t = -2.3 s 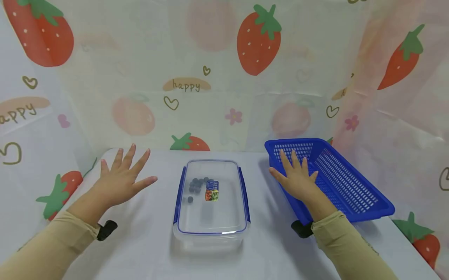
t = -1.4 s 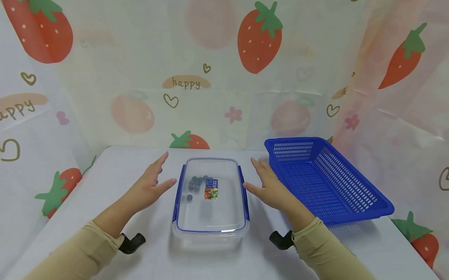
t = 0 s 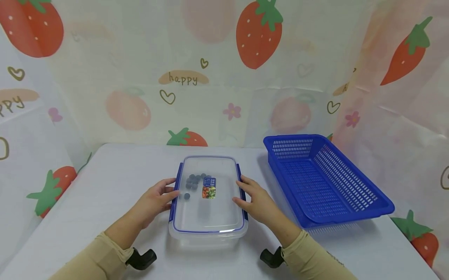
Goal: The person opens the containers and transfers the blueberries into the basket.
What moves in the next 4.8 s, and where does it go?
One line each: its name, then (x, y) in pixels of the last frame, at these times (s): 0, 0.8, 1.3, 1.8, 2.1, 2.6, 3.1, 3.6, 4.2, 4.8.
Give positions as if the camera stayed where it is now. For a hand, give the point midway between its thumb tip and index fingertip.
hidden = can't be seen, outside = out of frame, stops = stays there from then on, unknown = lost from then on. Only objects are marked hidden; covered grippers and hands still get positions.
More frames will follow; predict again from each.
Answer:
right hand: (231, 187) (231, 186) (231, 185) (231, 185) (231, 185) (231, 185) (231, 185) (231, 185) (231, 185) (237, 178)

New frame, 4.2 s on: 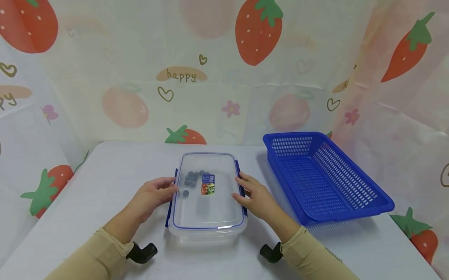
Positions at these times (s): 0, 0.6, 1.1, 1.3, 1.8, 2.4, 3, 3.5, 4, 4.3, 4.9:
right hand: (231, 183) (236, 176) (237, 177) (237, 177) (237, 177) (238, 177) (240, 178) (241, 184) (239, 191) (242, 188) (236, 184)

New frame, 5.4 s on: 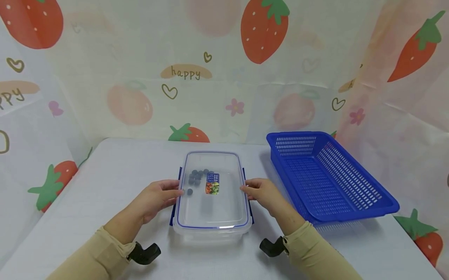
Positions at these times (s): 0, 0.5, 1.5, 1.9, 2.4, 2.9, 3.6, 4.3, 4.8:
clear plastic lid with blue rim and label: (213, 187) (213, 186) (214, 184) (214, 184) (213, 182) (201, 176) (155, 180) (108, 195) (107, 204)
left hand: (184, 183) (183, 182) (185, 183) (186, 184) (184, 183) (169, 175) (123, 181) (85, 196) unknown
right hand: (238, 183) (238, 183) (238, 181) (240, 180) (240, 178) (231, 175) (187, 178) (149, 195) (147, 207)

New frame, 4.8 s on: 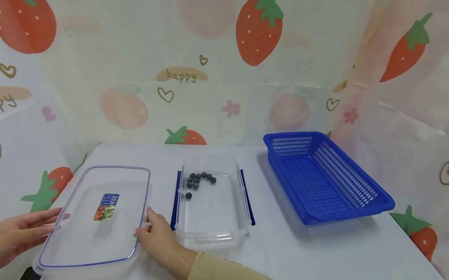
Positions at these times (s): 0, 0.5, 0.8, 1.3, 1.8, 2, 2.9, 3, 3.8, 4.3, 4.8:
clear plastic lid with blue rim and label: (105, 210) (113, 213) (116, 212) (118, 211) stops
right hand: (145, 211) (148, 212) (149, 212) (150, 212) (148, 212) (144, 211) (134, 199) (138, 192) (212, 156) (241, 159) (241, 163)

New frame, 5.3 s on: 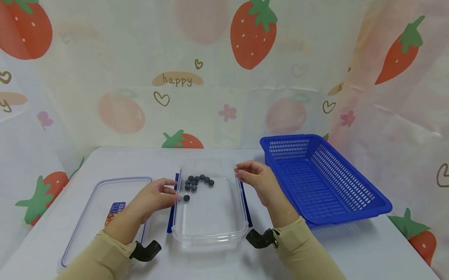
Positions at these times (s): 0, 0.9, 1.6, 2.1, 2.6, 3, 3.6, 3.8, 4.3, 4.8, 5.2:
blueberry: (186, 198) (186, 198) (186, 198) (186, 198) (186, 198) (186, 198) (186, 196) (184, 195) (184, 192) (183, 185) (187, 162)
right hand: (234, 166) (219, 159) (195, 155) (191, 172) (189, 186) (190, 191) (188, 192) (187, 192) (186, 190) (186, 183) (188, 164)

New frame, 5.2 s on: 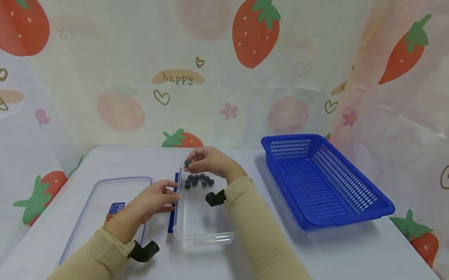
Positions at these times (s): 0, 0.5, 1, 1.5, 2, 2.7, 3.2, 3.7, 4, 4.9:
blueberry: (187, 163) (214, 144) (259, 133) (296, 147) (298, 162) hidden hidden hidden hidden hidden
right hand: (188, 164) (212, 145) (253, 135) (287, 147) (290, 162) (292, 164) (289, 151) (267, 141) (248, 142) (202, 160)

